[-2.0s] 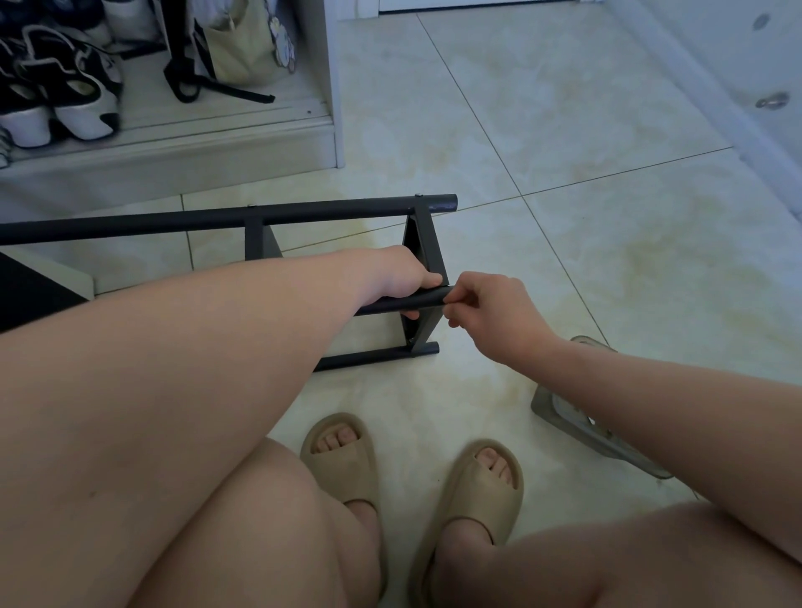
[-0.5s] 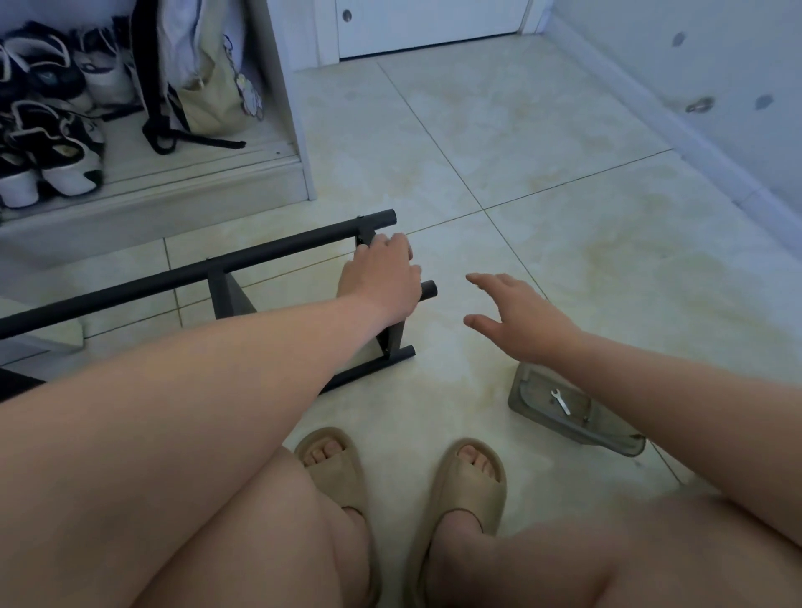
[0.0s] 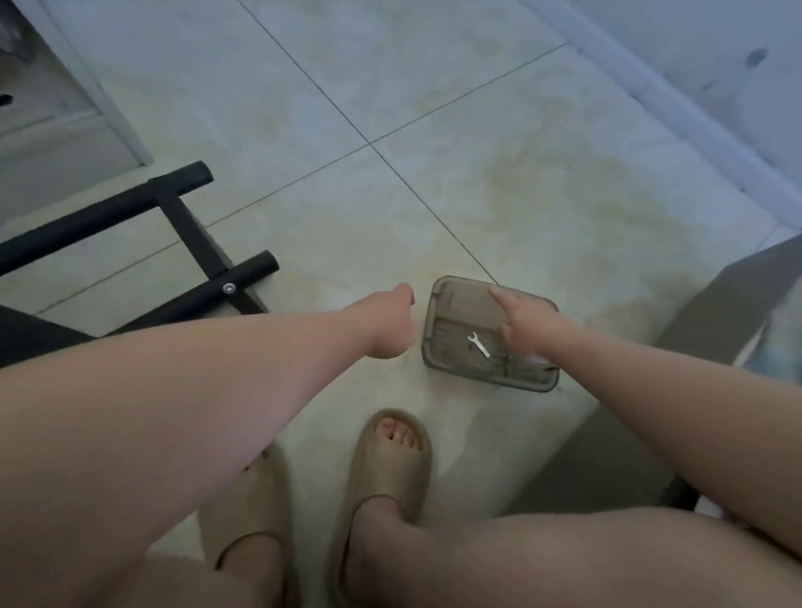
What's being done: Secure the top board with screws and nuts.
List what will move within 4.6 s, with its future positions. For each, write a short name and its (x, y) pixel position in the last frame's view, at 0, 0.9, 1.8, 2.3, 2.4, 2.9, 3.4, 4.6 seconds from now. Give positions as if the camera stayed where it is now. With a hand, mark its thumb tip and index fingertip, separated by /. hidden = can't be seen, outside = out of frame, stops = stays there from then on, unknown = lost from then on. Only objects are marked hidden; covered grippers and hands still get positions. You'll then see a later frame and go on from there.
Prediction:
black metal shelf rack: (63, 323) (63, 323) (63, 323) outside outside outside outside outside
left hand: (418, 319)/(407, 297) (424, 328)/(421, 330) (133, 201)/(213, 256) (155, 299)/(141, 296) (161, 338)/(146, 317) (168, 466)/(169, 438) outside outside
right hand: (495, 327)/(491, 284) (506, 345)/(499, 345) (157, 264)/(119, 262) (222, 283)/(231, 242) (227, 296)/(241, 265) (250, 435)/(276, 418) outside outside/(289, 497)

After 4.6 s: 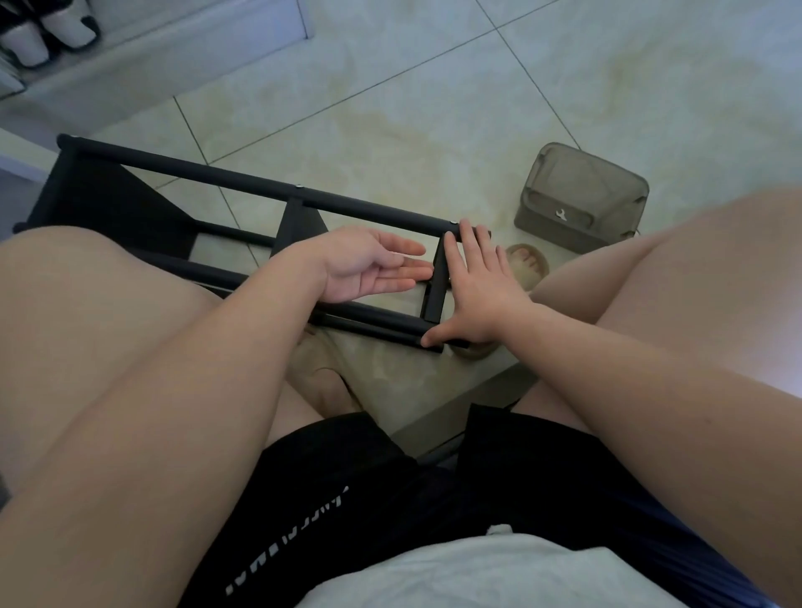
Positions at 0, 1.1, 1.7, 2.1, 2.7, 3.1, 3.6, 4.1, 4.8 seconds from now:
black metal shelf rack: (296, 228) (295, 236) (302, 214) stops
left hand: (398, 266)/(421, 257) (409, 273)/(412, 285) (418, 294)/(419, 298) (420, 311)/(425, 307) (423, 317)/(426, 319) stops

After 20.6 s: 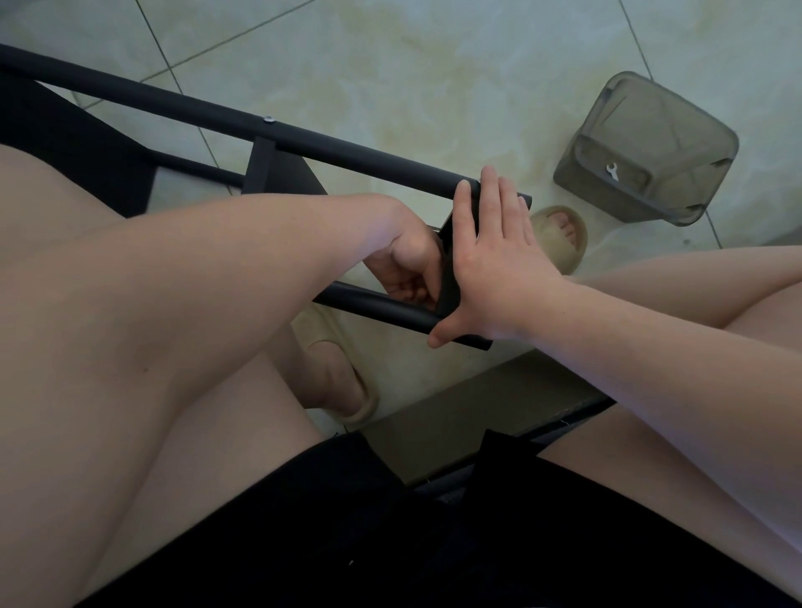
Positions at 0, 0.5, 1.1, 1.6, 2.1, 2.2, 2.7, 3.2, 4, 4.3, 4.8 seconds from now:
black metal shelf rack: (274, 170) (273, 169) (248, 90) (231, 56) (244, 59) stops
small silver wrench: (613, 172) (613, 172) (613, 172) (613, 172) (613, 172) (613, 172) (623, 158) (634, 143) outside outside outside
left hand: (433, 302)/(445, 304) (433, 296)/(447, 296) (379, 115)/(360, 134) (471, 34)/(440, 3) (603, 99)/(598, 58) (587, 116)/(583, 78) (593, 127)/(579, 135) (588, 129)/(568, 133) outside (463, 1)/outside outside
right hand: (415, 342)/(466, 176) (419, 338)/(465, 172) (437, 114)/(439, 5) (569, 9)/outside (670, 114)/(674, 91) (662, 125)/(663, 111) (606, 177)/(620, 172) (624, 153)/(621, 150) outside outside outside

